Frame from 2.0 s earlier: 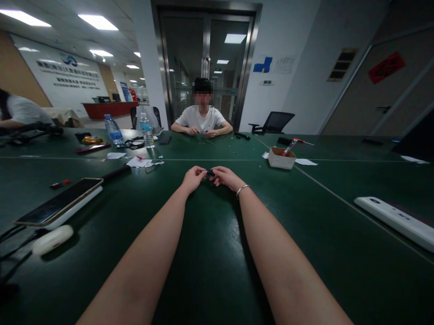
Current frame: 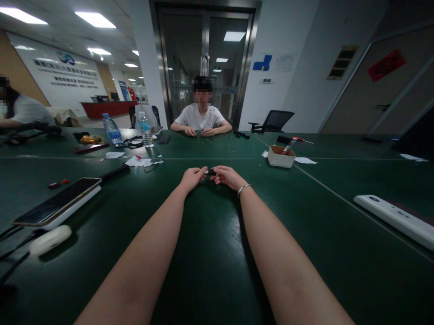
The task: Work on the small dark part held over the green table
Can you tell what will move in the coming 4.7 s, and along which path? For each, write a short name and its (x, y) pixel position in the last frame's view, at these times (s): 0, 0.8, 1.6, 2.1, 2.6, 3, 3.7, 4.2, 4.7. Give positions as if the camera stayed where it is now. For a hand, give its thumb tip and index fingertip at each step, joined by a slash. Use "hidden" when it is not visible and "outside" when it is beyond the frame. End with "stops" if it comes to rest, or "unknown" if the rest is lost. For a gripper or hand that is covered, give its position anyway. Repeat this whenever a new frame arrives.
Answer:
small silver metal connector: (206, 172) (198, 166) (205, 172) (205, 172) (204, 172) (205, 172) hidden hidden hidden
left hand: (207, 168)/(205, 177) (198, 163)/(197, 172) (204, 168)/(202, 178) (204, 167)/(200, 178) (204, 168)/(201, 178) (205, 167)/(203, 172) (205, 169)/(204, 169) stops

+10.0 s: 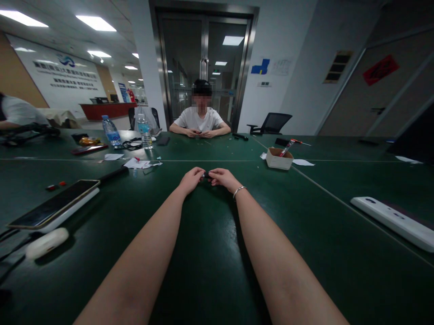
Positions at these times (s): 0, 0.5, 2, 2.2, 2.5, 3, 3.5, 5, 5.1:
right hand: (209, 175)/(208, 174) (208, 175)/(208, 174) (209, 174)/(208, 173) (208, 174)/(209, 174) (208, 174)/(208, 173) (208, 174)/(209, 173) (208, 174)/(209, 173) (208, 184)/(208, 179) (209, 185)/(208, 179)

